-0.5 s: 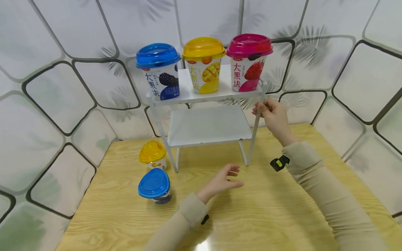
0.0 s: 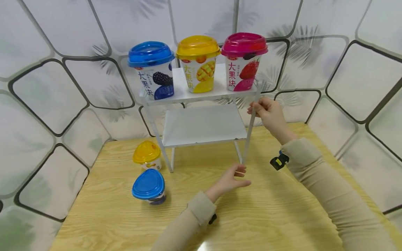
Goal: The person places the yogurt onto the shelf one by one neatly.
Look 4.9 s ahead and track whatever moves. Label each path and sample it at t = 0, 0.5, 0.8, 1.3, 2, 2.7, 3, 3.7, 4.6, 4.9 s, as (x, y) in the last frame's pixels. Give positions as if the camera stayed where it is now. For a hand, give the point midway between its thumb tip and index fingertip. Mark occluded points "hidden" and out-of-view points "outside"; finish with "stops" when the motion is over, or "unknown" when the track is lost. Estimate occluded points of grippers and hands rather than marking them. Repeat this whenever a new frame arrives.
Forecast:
left hand: (248, 174) (222, 160) (195, 145) (160, 131) (157, 126) (161, 127) stops
right hand: (252, 106) (251, 105) (250, 105) (253, 105) (280, 119) (297, 136) (301, 143) (298, 155) stops

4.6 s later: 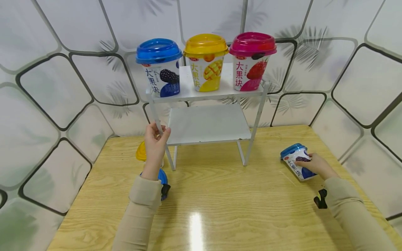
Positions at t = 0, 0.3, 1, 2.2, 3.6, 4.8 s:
blue-lidded blackberry yogurt cup: (298, 162) (298, 162) (291, 158) (282, 158) (234, 173) (240, 174)
right hand: (301, 158) (300, 158) (295, 155) (284, 159) (239, 173) (244, 176)

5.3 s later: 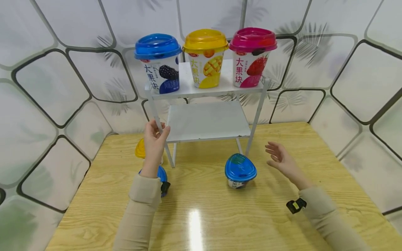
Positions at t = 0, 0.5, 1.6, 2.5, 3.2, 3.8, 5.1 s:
blue-lidded blackberry yogurt cup: (240, 172) (240, 172) (240, 172) (240, 172) (240, 171) (241, 171) (236, 150)
left hand: (165, 124) (165, 124) (158, 124) (223, 167) (235, 175) (243, 171) (236, 150)
right hand: (266, 151) (266, 122) (257, 105) stops

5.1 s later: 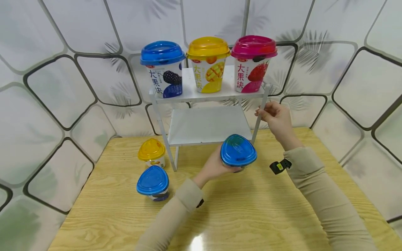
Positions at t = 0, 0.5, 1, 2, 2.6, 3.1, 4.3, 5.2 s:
blue-lidded blackberry yogurt cup: (237, 153) (232, 132) (223, 126) (222, 124) (230, 122) (237, 119) (244, 118) (244, 118)
left hand: (237, 154) (229, 133) (221, 126) (218, 125) (225, 125) (231, 123) (228, 120) (200, 134)

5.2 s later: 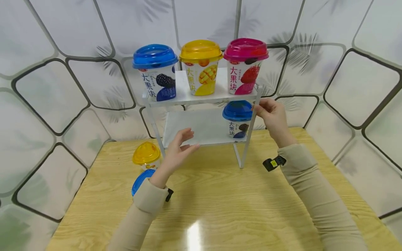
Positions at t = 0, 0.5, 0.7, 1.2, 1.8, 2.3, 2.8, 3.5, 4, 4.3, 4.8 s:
blue-lidded blackberry yogurt cup: (143, 183) (143, 183) (143, 183) (143, 183) (143, 183) (143, 183) (153, 186) (159, 181) (163, 179) (163, 179) (171, 172)
left hand: (195, 136) (172, 152) (165, 160) (148, 171) (136, 176) (140, 188) (149, 188) (157, 180) (161, 176) (162, 176) (168, 169)

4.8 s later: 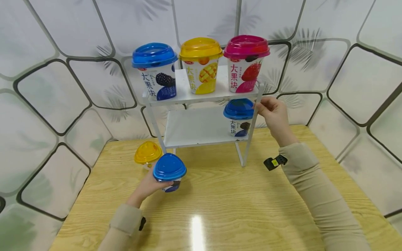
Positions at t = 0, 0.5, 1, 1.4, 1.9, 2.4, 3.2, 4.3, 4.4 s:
blue-lidded blackberry yogurt cup: (170, 172) (183, 160) (189, 139) (190, 130) (193, 126) (201, 122) (207, 120) stops
left hand: (170, 169) (183, 158) (187, 138) (189, 129) (190, 125) (197, 122) (203, 119) (200, 121) (198, 124)

